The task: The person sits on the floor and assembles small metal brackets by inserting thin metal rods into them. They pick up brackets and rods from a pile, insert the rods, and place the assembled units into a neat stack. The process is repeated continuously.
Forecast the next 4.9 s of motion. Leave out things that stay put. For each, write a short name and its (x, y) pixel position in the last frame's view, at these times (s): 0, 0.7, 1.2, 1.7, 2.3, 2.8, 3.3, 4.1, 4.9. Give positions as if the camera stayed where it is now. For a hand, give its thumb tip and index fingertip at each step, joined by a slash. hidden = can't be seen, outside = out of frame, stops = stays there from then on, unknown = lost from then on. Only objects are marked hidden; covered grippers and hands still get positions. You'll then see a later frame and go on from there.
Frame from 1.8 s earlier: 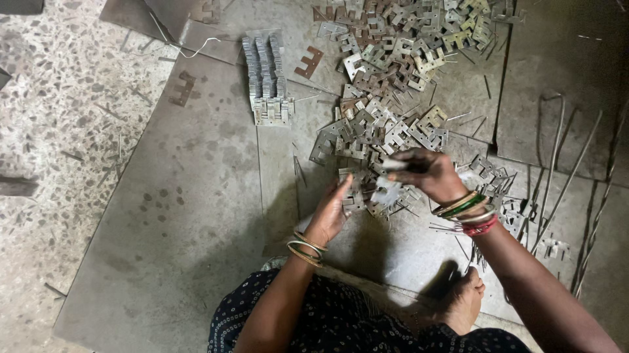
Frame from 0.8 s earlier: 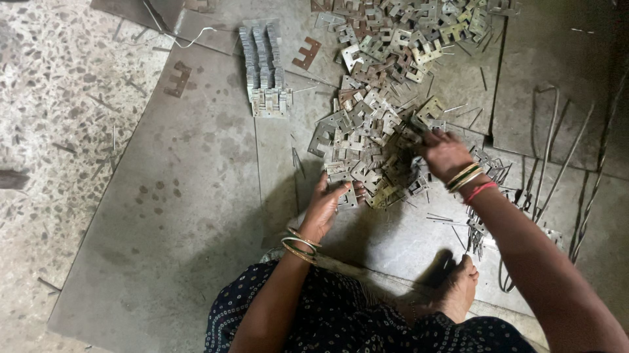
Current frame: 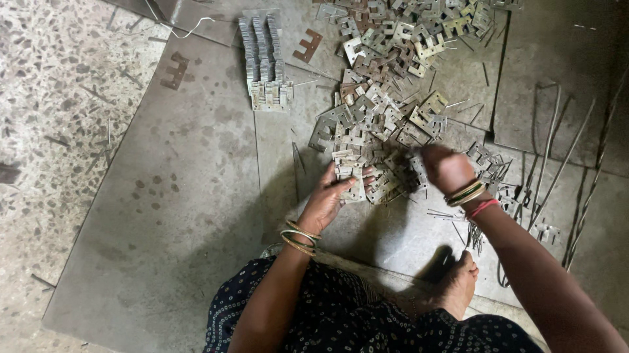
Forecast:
thick bundle of E-shaped metal plates: (350, 179) (354, 183) (354, 181) (341, 179) (348, 180) (353, 179) (346, 181) (353, 183) (330, 184)
left hand: (353, 180)/(355, 158) (349, 176)/(348, 166) (356, 177)/(341, 166) (346, 175)/(344, 160) (355, 184)/(338, 165) (334, 160)/(359, 162) (345, 169)/(356, 168) (340, 160)/(357, 166) (315, 164)/(341, 168)
right hand: (428, 160)/(423, 150) (371, 176)/(375, 169) (403, 169)/(402, 161) (421, 156)/(429, 159) (419, 175)/(431, 166) (414, 171)/(414, 160) (431, 164)/(428, 160) (407, 177)/(400, 169) (374, 180)/(365, 162)

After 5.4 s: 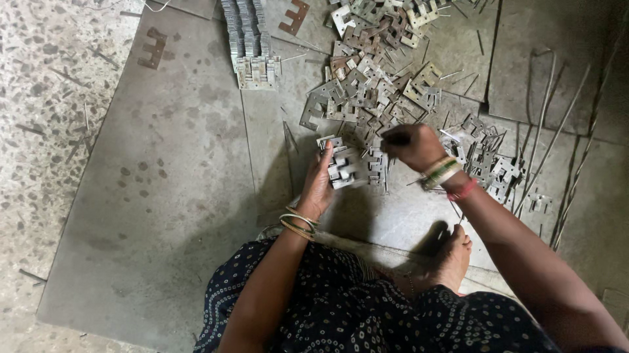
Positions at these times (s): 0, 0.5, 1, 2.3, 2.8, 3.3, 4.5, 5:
thick bundle of E-shaped metal plates: (337, 162) (336, 165) (338, 163) (342, 164) (340, 165) (324, 165) (331, 159) (322, 160)
left hand: (328, 146)/(335, 149) (338, 156)/(343, 152) (337, 149)/(349, 148) (349, 163)/(342, 143) (327, 143)/(348, 148) (327, 151)/(329, 150) (314, 138)/(335, 143) (314, 139)/(328, 144)
right hand: (382, 144)/(384, 137) (404, 133)/(410, 128) (411, 140)/(406, 132) (377, 159)/(376, 150) (445, 155)/(443, 150) (426, 144)/(429, 136) (422, 165)/(431, 158) (427, 152)/(439, 147)

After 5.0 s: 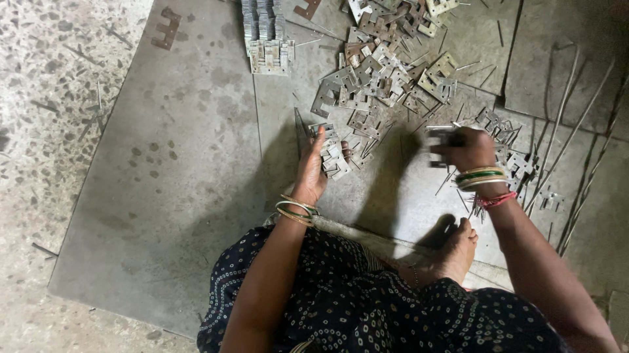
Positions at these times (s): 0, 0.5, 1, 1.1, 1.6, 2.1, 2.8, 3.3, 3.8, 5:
thick bundle of E-shaped metal plates: (330, 151) (329, 157) (328, 153) (326, 155) (329, 155) (320, 159) (310, 159) (315, 161) (341, 172) (347, 174)
yellowish E-shaped plate: (437, 72) (437, 72) (437, 72) (437, 72) (437, 72) (437, 72) (437, 72) (437, 72) (432, 98) hidden
left hand: (322, 129)/(336, 135) (297, 136)/(337, 141) (305, 133)/(331, 138) (302, 131)/(336, 139) (312, 129)/(337, 137) (300, 139)/(323, 138) (285, 136)/(316, 132) (294, 136)/(326, 145) (325, 149)/(348, 155) (333, 150)/(350, 157)
right hand: (437, 147)/(449, 143) (380, 139)/(367, 117) (374, 148)/(369, 131) (366, 155)/(364, 138) (385, 154)/(374, 140) (370, 126)/(378, 121) (379, 152)/(417, 120) (441, 127)/(467, 99) (445, 109)/(440, 105) (411, 112)/(417, 91)

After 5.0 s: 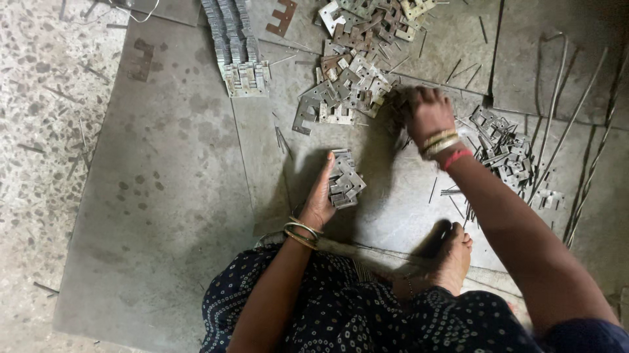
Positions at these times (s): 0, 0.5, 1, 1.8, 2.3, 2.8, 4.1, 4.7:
thick bundle of E-shaped metal plates: (344, 178) (341, 175) (341, 177) (338, 177) (336, 176) (332, 178) (293, 184) (295, 177)
dark grey E-shaped plate: (305, 115) (305, 115) (305, 115) (305, 115) (305, 115) (305, 115) (314, 130) hidden
left hand: (328, 156)/(347, 161) (337, 157)/(348, 158) (331, 154)/(350, 164) (333, 156)/(349, 163) (330, 163)/(343, 162) (325, 166)/(340, 166) (264, 172)/(296, 167) (265, 160)/(298, 158)
right hand: (404, 110)/(408, 88) (398, 143)/(398, 136) (426, 123)/(412, 110) (435, 121)/(436, 98) (398, 107)/(402, 86) (419, 142)/(461, 108) (341, 129)/(320, 107) (314, 158)/(300, 127)

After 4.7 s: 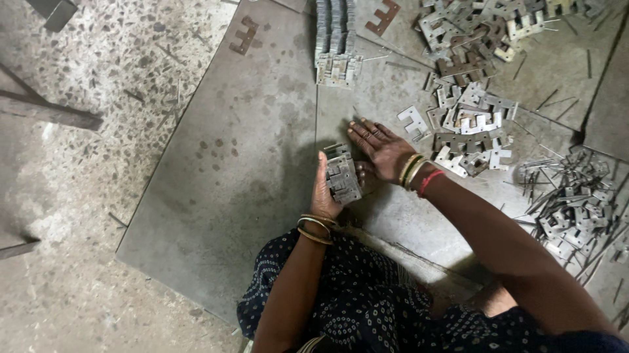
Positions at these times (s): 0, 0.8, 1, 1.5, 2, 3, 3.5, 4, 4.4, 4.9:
thick bundle of E-shaped metal plates: (341, 175) (336, 170) (347, 175) (415, 189) (409, 188) (410, 196) (424, 193) (428, 194) (347, 127) (328, 74)
left hand: (317, 152)/(348, 157) (295, 150)/(339, 147) (359, 157)/(361, 153) (400, 175)/(408, 164) (385, 147)/(401, 139) (387, 156)/(404, 145) (414, 184)/(408, 156) (398, 198)/(403, 173) (341, 137)/(337, 112) (315, 94)/(311, 60)
right hand: (364, 160)/(357, 128) (392, 220)/(397, 184) (386, 197)/(380, 170) (401, 200)/(416, 158) (404, 195)/(415, 154) (406, 205)/(423, 159) (413, 204)/(432, 161) (413, 209)/(441, 169) (416, 214)/(432, 181) (418, 227)/(428, 194)

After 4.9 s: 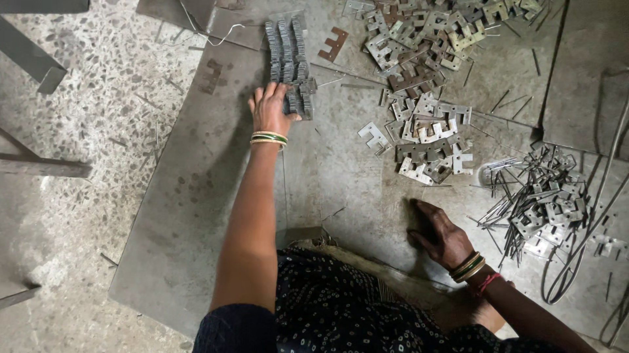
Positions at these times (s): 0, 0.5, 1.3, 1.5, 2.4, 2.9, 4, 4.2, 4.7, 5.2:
thin bundle of silver E-shaped plates: (374, 137) (373, 135) (362, 174) (363, 179) (366, 189) (364, 190) (355, 191) (357, 192) (370, 198) (371, 197)
left hand: (298, 118)/(289, 87) (379, 158)/(383, 141) (361, 182)/(367, 179) (355, 184)/(360, 182) (375, 171)/(371, 161) (369, 166)/(375, 157) (344, 158)/(362, 155) (354, 158)/(364, 155) (384, 181)/(385, 163) (372, 173)/(380, 166)
right hand: (414, 237)/(419, 203) (452, 165)/(451, 154) (434, 172)/(436, 158) (412, 178)/(397, 150) (429, 189)/(428, 177) (418, 182)/(424, 175) (406, 203)/(395, 180) (410, 190)/(409, 179) (428, 192)/(435, 185) (437, 180)/(444, 186)

